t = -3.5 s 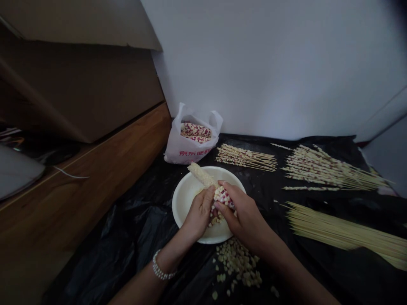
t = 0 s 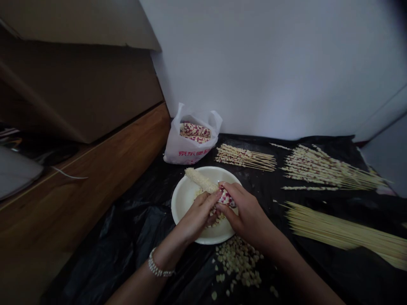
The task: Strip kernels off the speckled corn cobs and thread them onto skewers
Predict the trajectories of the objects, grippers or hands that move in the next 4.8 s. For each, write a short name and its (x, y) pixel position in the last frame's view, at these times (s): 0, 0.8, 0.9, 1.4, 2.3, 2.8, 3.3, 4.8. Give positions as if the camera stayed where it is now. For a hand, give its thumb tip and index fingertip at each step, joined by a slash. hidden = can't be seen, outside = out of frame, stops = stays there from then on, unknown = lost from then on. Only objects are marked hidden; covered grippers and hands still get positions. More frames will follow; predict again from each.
partly stripped speckled corn cob: (211, 187) (210, 186) (210, 186) (210, 188) (242, 168) (233, 172) (216, 184) (171, 183)
left hand: (223, 190)/(222, 199) (221, 190)/(216, 200) (221, 191)/(217, 201) (220, 195)/(220, 205) (212, 195)/(218, 199) (219, 191)/(223, 186) (215, 185)/(220, 186) (187, 170)/(194, 162)
right hand: (220, 203)/(216, 186) (220, 203)/(216, 186) (220, 203)/(216, 186) (223, 205)/(216, 187) (245, 181)/(248, 166) (240, 186)/(240, 171) (226, 203)/(223, 187) (228, 188)/(219, 174)

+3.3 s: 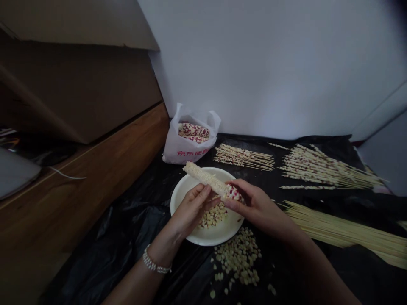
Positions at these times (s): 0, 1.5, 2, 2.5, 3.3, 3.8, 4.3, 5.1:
partly stripped speckled corn cob: (214, 184) (170, 184) stops
bamboo skewer: hidden hidden hidden hidden (331, 238) (289, 235) (286, 234) (287, 290)
left hand: (212, 185)/(218, 186) (185, 170)/(192, 162) (221, 190)/(205, 172) (222, 194)/(219, 180) (217, 207)/(221, 205) (218, 215)/(219, 211) (224, 222)/(224, 224) (227, 210)/(227, 208)
right hand: (224, 202)/(221, 186) (225, 188)/(216, 174) (213, 171)/(207, 163) (314, 212)/(306, 213) (313, 231)/(297, 223) (269, 228)/(257, 212) (269, 234)/(256, 215) (266, 240)/(253, 232)

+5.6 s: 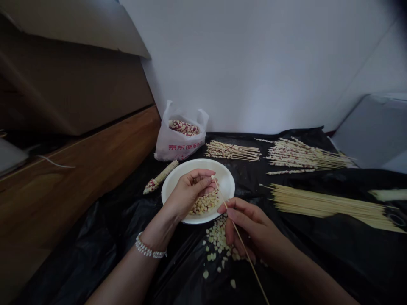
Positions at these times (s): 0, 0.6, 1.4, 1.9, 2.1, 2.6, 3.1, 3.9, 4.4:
bamboo skewer: (238, 233) (237, 232) (238, 231) (241, 231) (243, 229) (242, 225) (246, 216) (238, 233) (226, 232)
left hand: (216, 179)/(214, 175) (217, 178)/(215, 175) (214, 176)/(216, 175) (217, 180)/(218, 180) (222, 187)/(223, 187) (228, 195)/(227, 203) (215, 198)/(220, 195) (210, 180)/(209, 184) (201, 174)/(204, 171)
right hand: (223, 207)/(218, 212) (223, 208)/(218, 213) (224, 208)/(219, 213) (226, 207)/(219, 213) (227, 205)/(219, 210) (227, 204)/(223, 220) (236, 195)/(229, 206) (226, 214)/(219, 224) (219, 225)/(215, 235)

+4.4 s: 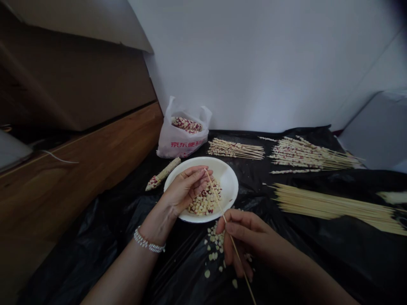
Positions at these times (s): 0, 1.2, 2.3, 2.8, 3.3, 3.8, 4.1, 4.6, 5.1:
bamboo skewer: (229, 231) (228, 231) (235, 230) (227, 206) (230, 201) (233, 199) (233, 200) (226, 233) (215, 237)
left hand: (204, 172)/(207, 169) (203, 167)/(208, 165) (222, 184)/(222, 185) (222, 185)/(223, 186) (218, 186)/(216, 193) (203, 199)/(207, 190) (208, 196)/(211, 197) (203, 171)/(199, 174) (194, 169)/(196, 161)
right hand: (222, 225)/(217, 235) (220, 221)/(216, 233) (226, 212)/(219, 222) (225, 214)/(220, 229) (230, 208)/(225, 221) (232, 205)/(228, 216) (231, 205)/(227, 216) (222, 230)/(214, 234) (213, 246)/(211, 251)

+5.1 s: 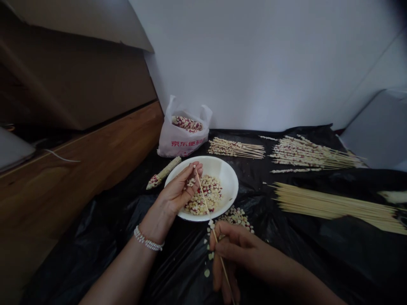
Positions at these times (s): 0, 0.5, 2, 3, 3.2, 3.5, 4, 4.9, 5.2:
bamboo skewer: (215, 235) (215, 235) (215, 233) (216, 232) (216, 232) (217, 230) (218, 230) (223, 215) (226, 208)
left hand: (195, 167)/(196, 160) (196, 169)/(197, 160) (195, 167)/(196, 160) (192, 164)/(199, 164) (196, 163)/(199, 163) (195, 165)/(197, 164) (197, 166)/(197, 164) (219, 179)/(220, 182) (228, 194)/(229, 197)
right hand: (213, 243)/(211, 248) (212, 241)/(210, 248) (211, 240)/(211, 246) (212, 236)/(210, 241) (212, 236)/(209, 242) (212, 234)/(208, 241) (213, 230)/(210, 239) (221, 217)/(216, 226) (224, 213)/(218, 220)

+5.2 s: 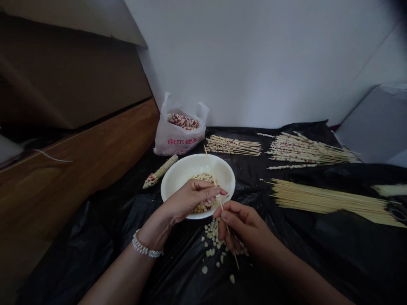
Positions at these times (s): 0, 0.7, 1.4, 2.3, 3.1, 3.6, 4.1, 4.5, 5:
bamboo skewer: (221, 205) (223, 206) (221, 218) (214, 225) (214, 226) (212, 233) stops
left hand: (224, 191)/(225, 194) (223, 192)/(223, 190) (195, 182)/(195, 158) (190, 171)/(189, 158) (189, 170)/(187, 159) (188, 169)/(187, 157) (190, 170)/(187, 157) (191, 169)/(189, 157) (190, 165)/(191, 161)
right hand: (220, 210)/(214, 218) (220, 208)/(214, 216) (217, 215)/(214, 224) (210, 226)/(208, 237) (209, 228)/(208, 239) (207, 235)/(205, 245) (209, 233)/(206, 243) stops

